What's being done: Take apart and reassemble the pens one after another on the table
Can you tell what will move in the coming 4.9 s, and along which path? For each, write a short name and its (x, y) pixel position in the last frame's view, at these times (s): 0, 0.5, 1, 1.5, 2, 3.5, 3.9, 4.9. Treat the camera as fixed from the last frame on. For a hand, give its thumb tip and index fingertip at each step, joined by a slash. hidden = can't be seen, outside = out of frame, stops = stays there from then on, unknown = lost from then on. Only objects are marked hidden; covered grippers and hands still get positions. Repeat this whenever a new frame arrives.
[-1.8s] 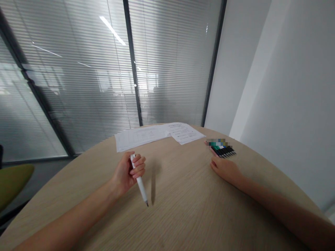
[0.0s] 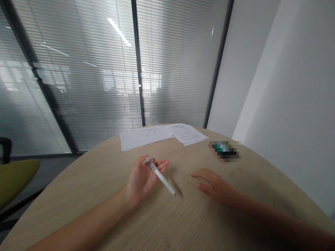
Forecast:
white pen barrel: (156, 171) (166, 166) (174, 174) (174, 176) (176, 178) (173, 174) stops
white pen tip section: (171, 189) (186, 174) (194, 168) (194, 172) stops
left hand: (151, 156)/(154, 162) (164, 165)/(165, 164) (167, 184)/(170, 176) (167, 182)/(171, 178) (169, 181)/(167, 187) (166, 170)/(160, 184) (168, 171)/(162, 186) (166, 169)/(162, 183)
right hand: (198, 185)/(191, 177) (190, 179)/(188, 177) (200, 166)/(195, 168) (197, 168)/(198, 175) (197, 168)/(197, 168) (196, 177)/(199, 182) (197, 168)/(195, 168) (194, 176)/(191, 167)

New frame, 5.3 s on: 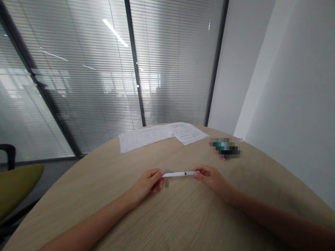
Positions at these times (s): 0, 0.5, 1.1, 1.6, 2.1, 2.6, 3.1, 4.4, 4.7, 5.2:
white pen barrel: (173, 174) (173, 175) (173, 174) (173, 174) (172, 173) (165, 166) (163, 165) (170, 174) (161, 162) (171, 179)
white pen tip section: (192, 173) (192, 173) (194, 173) (192, 174) (192, 172) (199, 164) (202, 161) (194, 179) (198, 171) (199, 170)
pen ink refill: hidden hidden hidden hidden hidden (181, 164) (179, 163) (185, 176) (187, 166) (188, 166)
left hand: (166, 171)/(162, 185) (165, 171)/(162, 186) (166, 170)/(162, 185) (166, 170)/(162, 185) (164, 169)/(162, 183) (158, 164)/(159, 174) (156, 163)/(157, 173) (162, 168)/(159, 181) (153, 160)/(153, 171) (164, 182)/(167, 182)
right hand: (194, 175)/(193, 177) (195, 174)/(194, 177) (195, 176)/(193, 173) (196, 172)/(196, 177) (195, 172)/(193, 173) (202, 165)/(199, 165) (205, 162)/(202, 161) (197, 179)/(192, 179) (201, 172)/(197, 172) (200, 172)/(198, 170)

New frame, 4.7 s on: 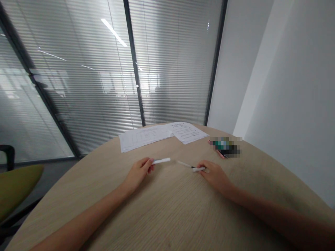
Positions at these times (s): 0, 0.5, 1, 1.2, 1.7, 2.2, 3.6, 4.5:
white pen barrel: (161, 161) (171, 177) stops
white pen tip section: (198, 169) (199, 168) (196, 172) (194, 176) (192, 180) (200, 162) (196, 168) (193, 171)
pen ink refill: (187, 165) (188, 165) (185, 171) (185, 175) (182, 180) (175, 163) (178, 170) (180, 172)
left hand: (154, 159)/(153, 170) (164, 181)/(168, 180) (165, 182)/(168, 174) (167, 180)/(169, 176) (171, 182)/(171, 185) (162, 167)/(161, 172) (165, 171)/(164, 176) (166, 174)/(167, 178)
right hand: (201, 171)/(197, 170) (200, 171)/(198, 169) (199, 174)/(195, 173) (198, 177)/(194, 176) (197, 179)/(192, 180) (201, 165)/(198, 161) (200, 169)/(195, 165) (200, 172)/(196, 168)

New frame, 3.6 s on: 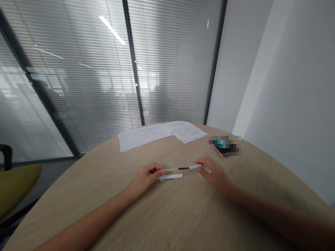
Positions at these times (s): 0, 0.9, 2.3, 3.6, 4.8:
white pen barrel: (171, 177) (171, 177) (171, 177) (171, 176) (163, 161)
pen ink refill: (178, 169) (180, 171) (179, 172) (182, 171) (186, 161)
left hand: (164, 171)/(164, 175) (165, 174)/(166, 177) (166, 173)/(164, 182) (168, 178)/(171, 174) (158, 166)/(159, 166)
right hand: (200, 168)/(195, 164) (199, 171)/(195, 167) (199, 171)/(194, 168) (196, 173)/(191, 172) (199, 167)/(196, 166)

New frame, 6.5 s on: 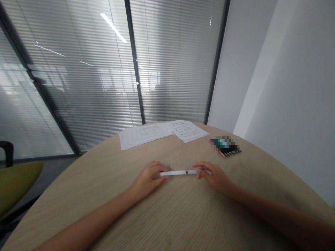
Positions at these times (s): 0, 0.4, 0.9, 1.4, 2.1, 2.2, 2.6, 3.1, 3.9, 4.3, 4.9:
right hand: (197, 170)/(193, 169) (197, 174)/(193, 166) (197, 169)/(198, 174) (197, 171)/(196, 173) (197, 174)/(196, 172) (197, 172)/(196, 173) (197, 169)/(197, 174) (197, 170)/(197, 173) (197, 169)/(200, 177) (196, 175)/(194, 169) (198, 168)/(199, 175)

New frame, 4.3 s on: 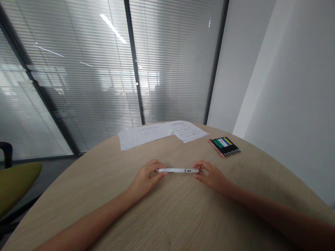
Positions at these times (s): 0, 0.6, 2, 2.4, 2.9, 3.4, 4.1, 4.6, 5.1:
left hand: (165, 172)/(168, 172) (166, 174)/(169, 173) (167, 178)/(170, 174) (165, 175)/(168, 172) (165, 174)/(167, 171) (165, 177)/(168, 174) (167, 176)/(169, 174) (168, 179)/(171, 175) (167, 178)/(170, 179)
right hand: (196, 175)/(193, 169) (197, 168)/(198, 175) (197, 168)/(201, 179) (196, 174)/(195, 171) (195, 175)/(196, 176) (196, 172)/(200, 183) (195, 174)/(195, 175) (199, 165)/(201, 173) (198, 167)/(196, 166)

